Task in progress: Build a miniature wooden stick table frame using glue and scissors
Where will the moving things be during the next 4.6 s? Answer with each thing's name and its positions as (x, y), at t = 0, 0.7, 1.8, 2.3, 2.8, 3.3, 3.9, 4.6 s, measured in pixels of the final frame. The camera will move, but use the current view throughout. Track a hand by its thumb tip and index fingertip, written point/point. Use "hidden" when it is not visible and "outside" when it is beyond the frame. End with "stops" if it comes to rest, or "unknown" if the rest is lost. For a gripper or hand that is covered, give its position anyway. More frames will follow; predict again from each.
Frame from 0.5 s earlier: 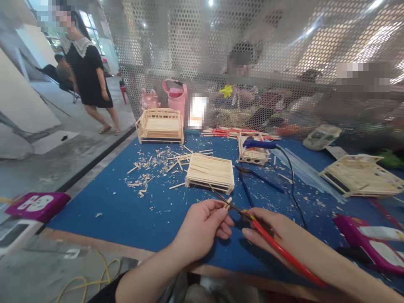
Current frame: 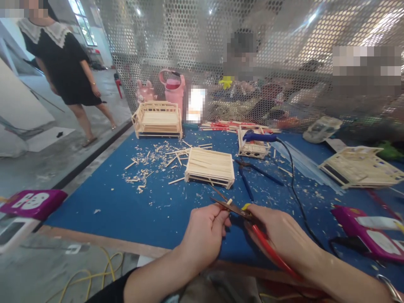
scissors with red and yellow handles: (247, 216) (287, 212) (267, 218) stops
blue-handled cutting pliers: (246, 167) (246, 167) (269, 149) (324, 162) (283, 177) (261, 207) (265, 207) (258, 213)
small bunch of short wooden sticks: (227, 205) (207, 191) (228, 178) (248, 194) (253, 223) (231, 192) (236, 197) (240, 203)
left hand: (226, 208)/(230, 228) (210, 196)/(214, 209) (231, 178)/(232, 191) (250, 192)/(255, 205) (257, 222)/(259, 241) (239, 198)/(240, 204) (239, 199)/(244, 208) (238, 207)/(244, 226)
right hand: (252, 223)/(248, 227) (273, 219)/(280, 228) (286, 166)/(279, 168) (296, 218)/(285, 210) (264, 231)/(259, 186) (284, 241)/(252, 196) (298, 244)/(253, 197) (268, 232)/(251, 205)

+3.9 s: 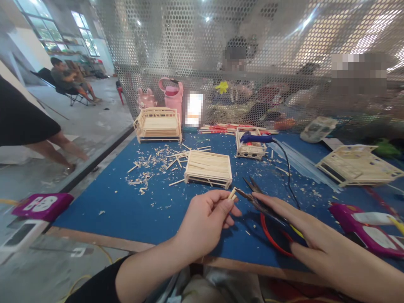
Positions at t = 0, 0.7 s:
left hand: (235, 197)/(240, 206) (234, 205)/(240, 223)
right hand: (292, 239)/(249, 195) (265, 229)/(249, 204)

